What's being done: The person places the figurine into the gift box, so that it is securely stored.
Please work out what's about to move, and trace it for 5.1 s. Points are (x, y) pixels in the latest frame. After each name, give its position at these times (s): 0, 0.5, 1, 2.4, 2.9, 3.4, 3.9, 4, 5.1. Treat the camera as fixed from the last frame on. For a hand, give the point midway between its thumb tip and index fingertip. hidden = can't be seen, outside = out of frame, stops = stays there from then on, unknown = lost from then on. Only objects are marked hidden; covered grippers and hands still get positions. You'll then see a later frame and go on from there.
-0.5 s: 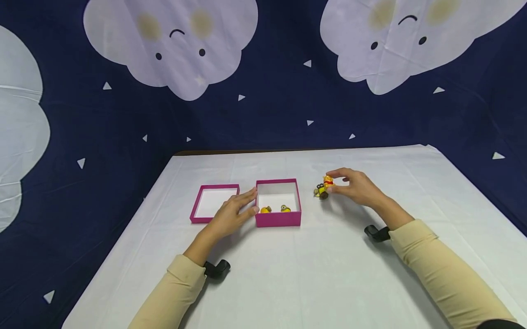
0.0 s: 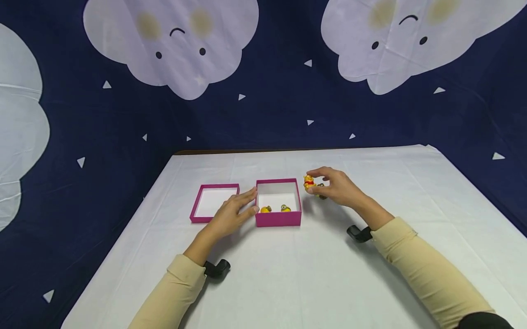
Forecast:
yellow bear figurine with red shirt: (309, 183) (292, 185) (280, 187) (269, 193) (267, 194) (266, 197) stops
right hand: (309, 183) (290, 186) (279, 187) (268, 193) (266, 194) (266, 198) (266, 198) (266, 198) (269, 190)

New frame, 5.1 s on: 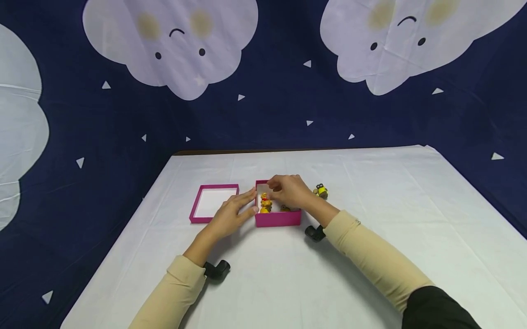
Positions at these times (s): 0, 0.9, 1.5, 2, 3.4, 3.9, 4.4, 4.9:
yellow and black figurine: (321, 192) (321, 192) (321, 192) (321, 192) (321, 192) (322, 189) (315, 184) (306, 184)
right hand: (268, 191) (292, 175) (312, 178) (319, 184) (321, 191) (323, 188) (316, 184) (305, 184)

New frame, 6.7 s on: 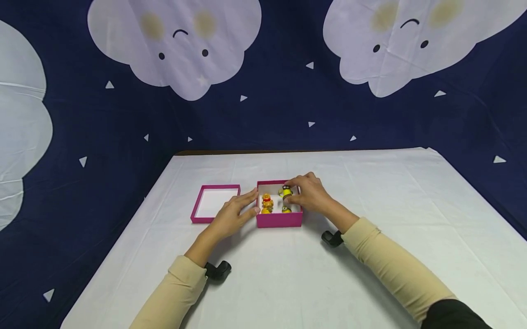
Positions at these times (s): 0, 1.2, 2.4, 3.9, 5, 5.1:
right hand: (286, 193) (285, 196) (285, 198) (279, 189) (241, 195) (238, 195)

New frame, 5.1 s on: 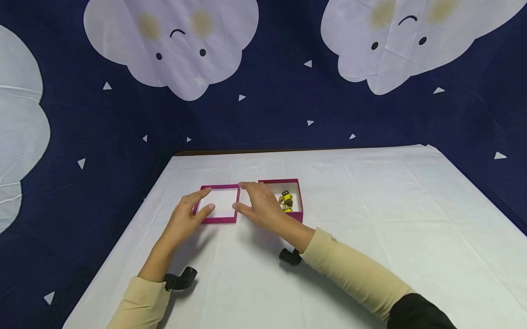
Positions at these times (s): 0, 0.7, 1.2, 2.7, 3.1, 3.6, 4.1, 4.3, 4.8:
pink gift box lid: (216, 203) (216, 203) (216, 204) (212, 202) (206, 193) (216, 178) (235, 169) (243, 166) (256, 161)
left hand: (212, 198) (198, 201) (194, 207) (191, 210) (182, 202) (192, 190) (212, 181) (220, 179) (233, 175)
right hand: (237, 195) (224, 204) (228, 208) (231, 208) (226, 201) (239, 186) (260, 179) (266, 177) (281, 170)

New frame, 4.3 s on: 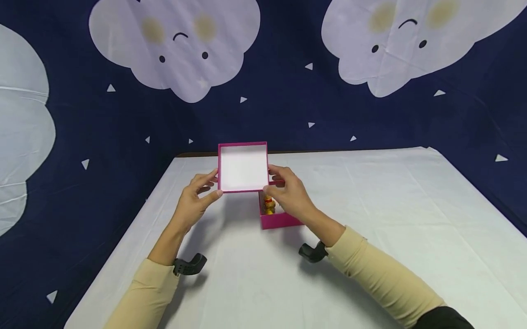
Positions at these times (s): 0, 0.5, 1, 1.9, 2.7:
pink gift box lid: (244, 167) (256, 162) (268, 172) (279, 184) (281, 192)
left hand: (221, 180) (234, 176) (243, 182) (257, 193) (260, 202)
right hand: (266, 178) (281, 171) (296, 175) (303, 187) (305, 199)

